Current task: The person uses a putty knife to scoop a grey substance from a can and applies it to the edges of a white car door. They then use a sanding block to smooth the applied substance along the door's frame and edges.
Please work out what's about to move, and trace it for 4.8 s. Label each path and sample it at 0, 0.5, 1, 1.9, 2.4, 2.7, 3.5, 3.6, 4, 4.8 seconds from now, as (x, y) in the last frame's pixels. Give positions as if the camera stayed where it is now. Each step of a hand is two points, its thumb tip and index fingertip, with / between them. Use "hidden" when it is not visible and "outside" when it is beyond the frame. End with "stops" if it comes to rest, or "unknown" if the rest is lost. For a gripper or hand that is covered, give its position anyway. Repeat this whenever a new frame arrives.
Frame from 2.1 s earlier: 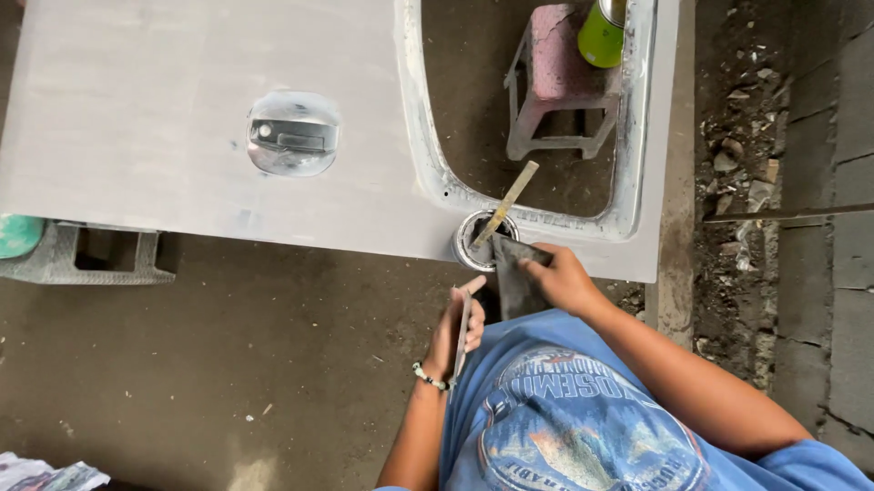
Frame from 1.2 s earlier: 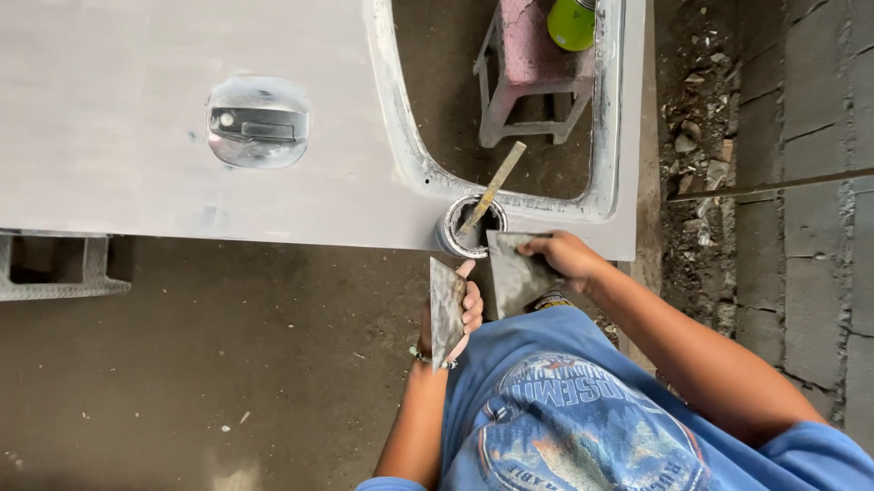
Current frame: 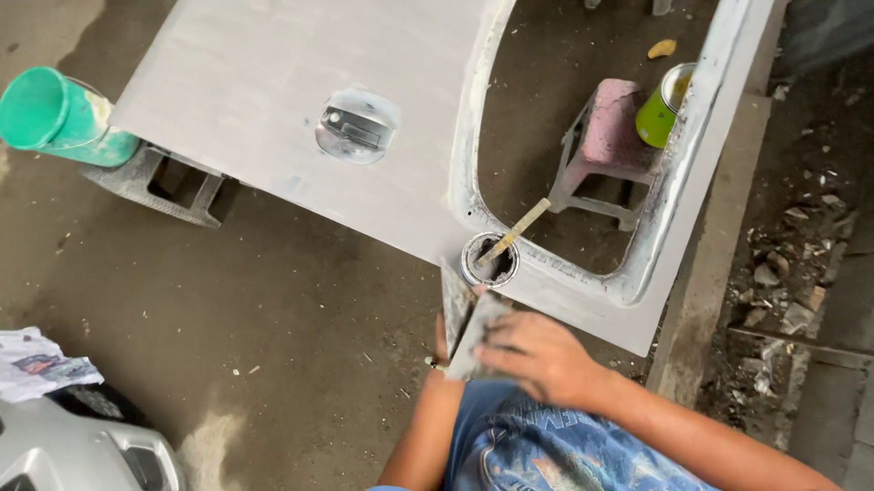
flat metal putty scraper: (477, 336) (471, 297) (476, 333) (463, 271) (492, 275) (486, 273) (492, 274) (480, 307) (471, 268) (452, 266)
putty-smeared metal scraper: (455, 303) (469, 333) (467, 299) (434, 266) (467, 271) (464, 270) (467, 266) (455, 265) (453, 255) (434, 257)
left hand: (457, 301)/(488, 292) (483, 292)/(501, 296) (486, 309)/(499, 292) (437, 276)/(439, 259) (472, 277)/(469, 249) (460, 277)/(473, 247) (466, 262)/(476, 243) (447, 254)/(469, 239) (444, 247)/(464, 232) (404, 237)/(440, 221)
right hand: (507, 352)/(481, 339) (495, 348)/(468, 323) (492, 364)/(470, 345) (530, 285)/(515, 261) (504, 299)/(484, 256) (500, 302)/(480, 261) (498, 291)/(481, 250) (503, 303)/(480, 264) (484, 289)/(461, 252) (479, 286)/(454, 255)

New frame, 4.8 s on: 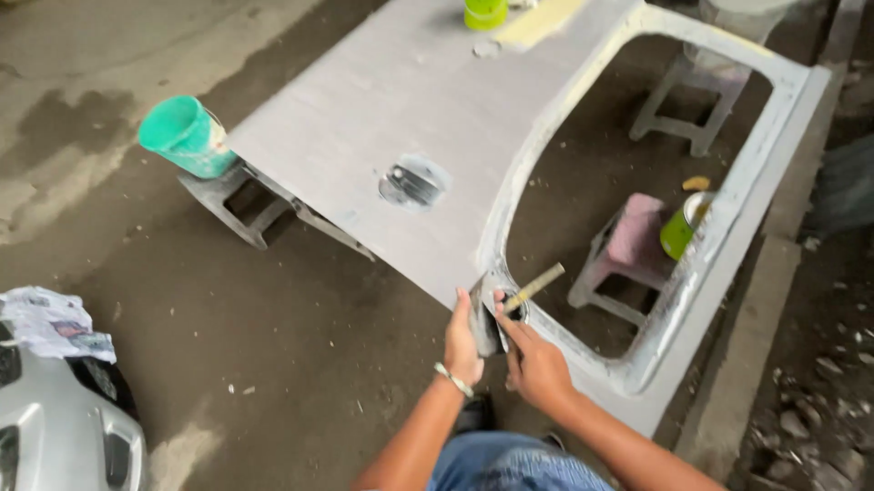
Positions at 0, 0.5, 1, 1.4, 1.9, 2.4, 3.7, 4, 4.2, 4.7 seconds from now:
flat metal putty scraper: (494, 327) (495, 331) (497, 326) (492, 343) (463, 350) (464, 341) (390, 406) (402, 397) (455, 366) (498, 378)
putty-smeared metal scraper: (479, 316) (480, 317) (482, 324) (480, 330) (462, 336) (446, 350) (430, 371) (434, 378) (423, 396) (425, 396)
left hand: (458, 292)/(492, 287) (457, 292)/(495, 288) (467, 308)/(489, 299) (476, 318)/(502, 312) (456, 325)/(479, 322) (451, 355)/(465, 349) (431, 371)/(445, 383) (446, 417)/(465, 400) (429, 384)/(450, 399) (427, 371)/(436, 377)
right hand: (515, 352)/(499, 318) (511, 352)/(495, 316) (506, 351)/(487, 312) (515, 360)/(502, 317) (475, 364)/(468, 318) (460, 358)/(460, 321) (402, 427)/(392, 391) (406, 427)/(400, 383) (440, 401)/(438, 358) (493, 398)/(493, 371)

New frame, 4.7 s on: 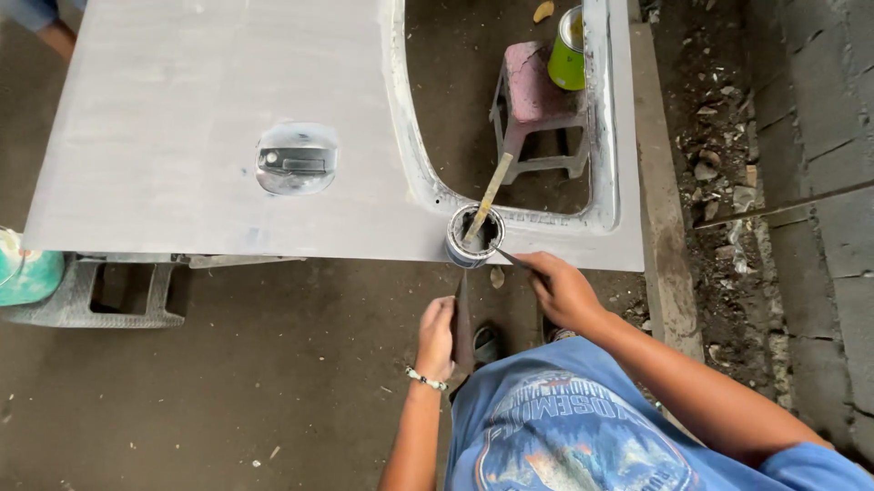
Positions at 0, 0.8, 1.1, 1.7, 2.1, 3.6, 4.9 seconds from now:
flat metal putty scraper: (519, 265) (523, 312) (500, 307) (535, 294) (562, 279) (563, 271) (553, 298)
putty-smeared metal scraper: (463, 325) (495, 311) (478, 300) (512, 283) (539, 274) (541, 266) (522, 252)
left hand: (450, 303)/(460, 303) (500, 305)/(490, 285) (480, 300)/(471, 286) (514, 288)/(507, 272) (542, 273)/(535, 258) (545, 268)/(534, 255) (527, 250)/(522, 241)
right hand: (526, 283)/(511, 261) (520, 298)/(530, 294) (528, 287)/(524, 257) (526, 284)/(531, 243) (544, 266)/(543, 238) (617, 235)/(642, 205) (557, 300)/(549, 277)

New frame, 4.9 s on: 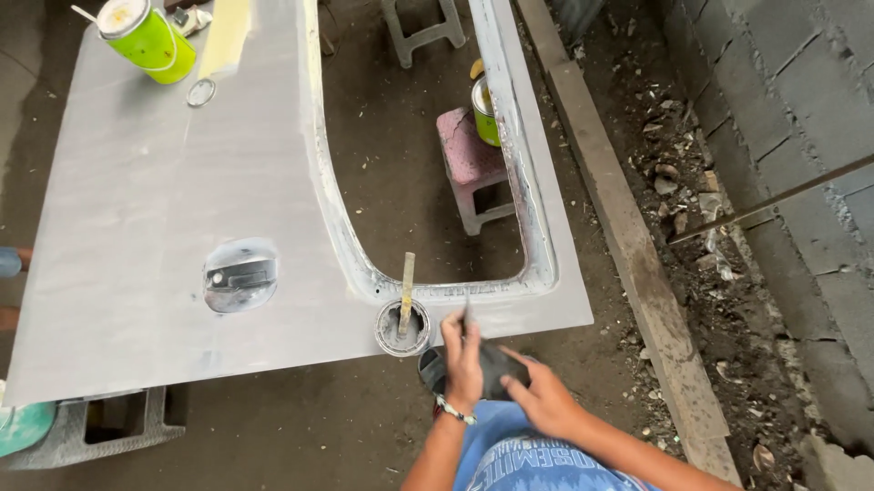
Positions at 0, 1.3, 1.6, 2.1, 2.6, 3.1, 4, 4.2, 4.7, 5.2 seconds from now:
flat metal putty scraper: (503, 372) (564, 287) (576, 283) (573, 237) (560, 247) (567, 237) (564, 224) (564, 229) (562, 228) (557, 214)
putty-smeared metal scraper: (468, 327) (541, 277) (559, 285) (545, 307) (543, 288) (542, 269) (542, 258) (542, 256) stops
left hand: (472, 327)/(469, 315) (547, 269)/(543, 265) (559, 278)/(556, 268) (533, 292)/(524, 283) (540, 272)/(529, 264) (547, 262)/(535, 253) (551, 250)/(537, 249) (553, 250)/(538, 248) stops
right hand: (505, 376)/(498, 349) (574, 300)/(547, 269) (583, 298)/(556, 266) (577, 255)/(556, 229) (568, 268)/(547, 232) (571, 261)/(548, 224) (569, 248)/(546, 212) (569, 248)/(545, 214) (568, 246)/(544, 213) (564, 238)/(541, 205)

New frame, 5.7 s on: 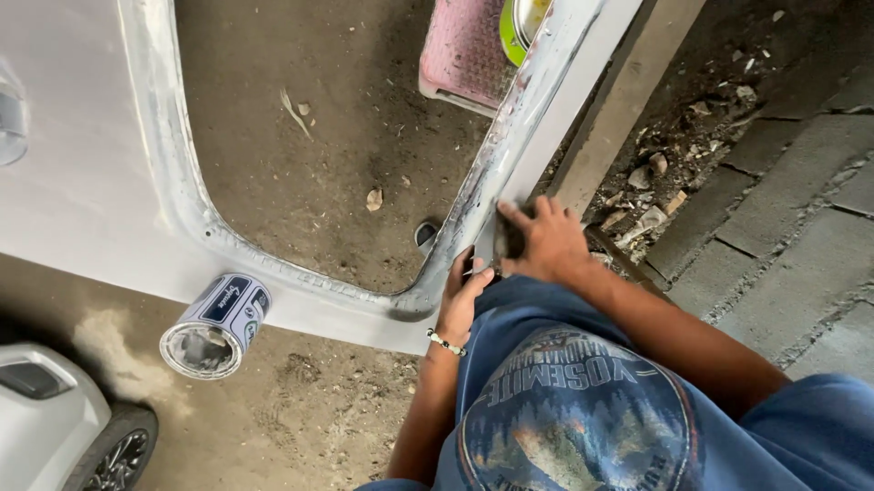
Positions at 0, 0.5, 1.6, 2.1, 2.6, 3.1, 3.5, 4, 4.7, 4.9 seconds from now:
flat metal putty scraper: (509, 239) (505, 240) (504, 235) (503, 235) (515, 219) (524, 202) (517, 204) (514, 201) (524, 201) (537, 176)
putty-smeared metal scraper: (471, 267) (474, 269) (471, 265) (473, 262) (470, 265) (470, 264) (468, 252) (478, 239) (491, 225) (486, 227)
left hand: (484, 273)/(473, 247) (489, 274)/(477, 249) (484, 271)/(474, 246) (486, 269)/(476, 245) (483, 269)/(474, 246) (483, 267)/(472, 245) (484, 257)/(473, 236) (493, 242)/(485, 221) (502, 228)/(492, 207) (499, 231)/(489, 210)
right hand: (499, 269)/(500, 205) (495, 267)/(498, 202) (489, 263)/(502, 200) (492, 261)/(504, 199) (505, 250)/(512, 185) (513, 241)/(517, 174) (513, 232)/(517, 165) (507, 234)/(512, 170) (516, 228)/(519, 164) (525, 215)/(529, 150)

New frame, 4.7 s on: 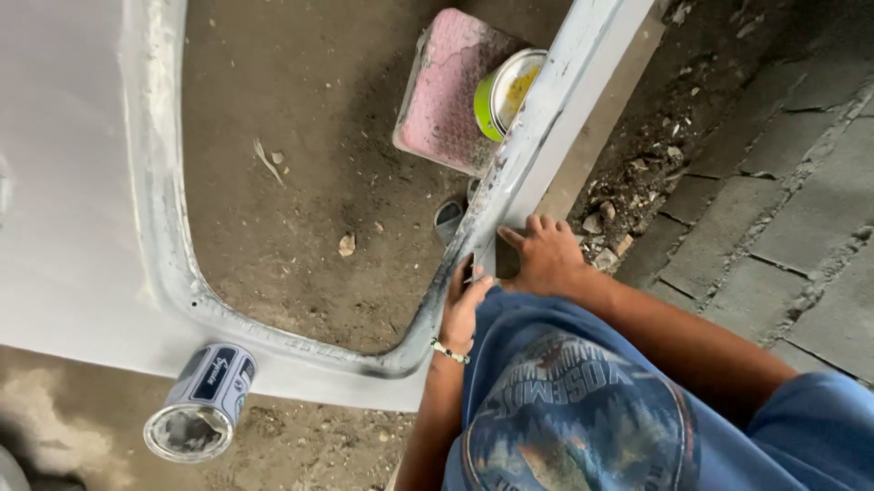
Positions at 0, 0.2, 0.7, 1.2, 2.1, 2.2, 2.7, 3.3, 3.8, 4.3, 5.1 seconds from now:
flat metal putty scraper: (507, 258) (520, 235) (528, 219) (517, 232) (506, 213) (517, 190) (512, 205) (525, 174) (530, 183) (557, 148) (572, 118)
putty-smeared metal scraper: (471, 274) (467, 275) (470, 269) (476, 265) (482, 248) (481, 250) (479, 244) (477, 242) (486, 231) (516, 185) (533, 154)
left hand: (482, 279)/(474, 255) (479, 282)/(471, 257) (482, 277)/(472, 253) (492, 269)/(480, 244) (497, 252)/(486, 229) (494, 253)/(482, 231) (493, 249)/(482, 228) (490, 246)/(481, 222) (503, 233)/(495, 209) (535, 189)/(523, 170) (552, 155)/(535, 138)
right hand: (497, 284)/(505, 221) (507, 271)/(515, 208) (514, 261)/(519, 198) (506, 264)/(510, 200) (500, 245)/(502, 180) (504, 231)/(509, 166) (503, 229)/(509, 165) (511, 213)/(520, 149) (523, 214)/(528, 152) (550, 179)/(556, 116) (565, 157)/(558, 91)

